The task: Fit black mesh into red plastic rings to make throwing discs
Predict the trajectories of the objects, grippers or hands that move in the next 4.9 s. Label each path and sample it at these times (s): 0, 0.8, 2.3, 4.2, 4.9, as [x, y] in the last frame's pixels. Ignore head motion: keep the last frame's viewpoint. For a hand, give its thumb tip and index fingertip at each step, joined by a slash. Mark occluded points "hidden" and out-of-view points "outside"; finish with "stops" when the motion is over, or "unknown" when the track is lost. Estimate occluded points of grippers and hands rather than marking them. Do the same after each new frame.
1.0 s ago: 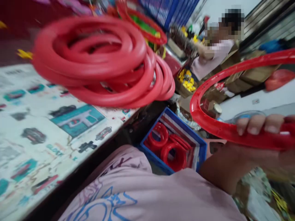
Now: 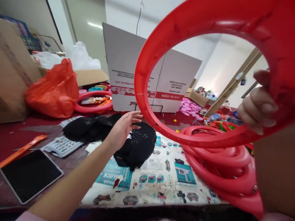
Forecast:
glossy red plastic ring: [212, 74] [202, 100] [200, 97] [135, 137] [124, 127]
thin pale string: hidden [156, 113] [147, 130] hidden hidden
left hand: [135, 114]/[141, 116] [141, 111]/[138, 110] [93, 153]/[105, 153] unknown
right hand: outside/[265, 78] [251, 108]/[226, 98] [227, 112]/[218, 104] [156, 148]/[153, 150] [156, 142]/[153, 146]

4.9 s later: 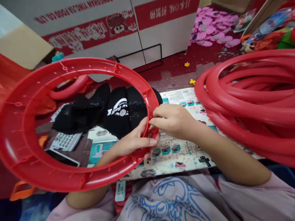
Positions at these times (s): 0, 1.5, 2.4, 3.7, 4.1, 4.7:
glossy red plastic ring: [81, 123] [96, 120] [96, 131] [110, 139] [108, 137] [107, 132]
left hand: [158, 139]/[159, 125] [166, 148]/[163, 138] [161, 147]/[160, 140] [160, 152]/[166, 140] [162, 153]/[167, 138] [160, 147]/[162, 123]
right hand: [155, 119]/[154, 123] [157, 135]/[160, 137] [156, 139]/[159, 141] [154, 139]/[161, 142] [156, 140]/[161, 144] [158, 132]/[160, 136]

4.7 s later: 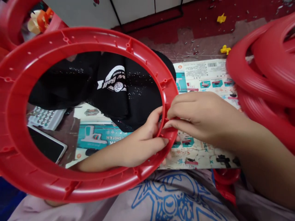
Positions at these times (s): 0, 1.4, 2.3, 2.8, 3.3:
glossy red plastic ring: [85, 114] [54, 104] [75, 124] [92, 117] [84, 125]
thin pale string: hidden hidden hidden [181, 98] [209, 39]
left hand: [170, 142]/[174, 107] [171, 139]/[173, 114] [170, 135]/[166, 105] [164, 135]/[161, 109] [166, 137]/[163, 113]
right hand: [169, 120]/[170, 125] [171, 111]/[173, 114] [165, 118]/[176, 118] [211, 81]/[207, 81] unknown

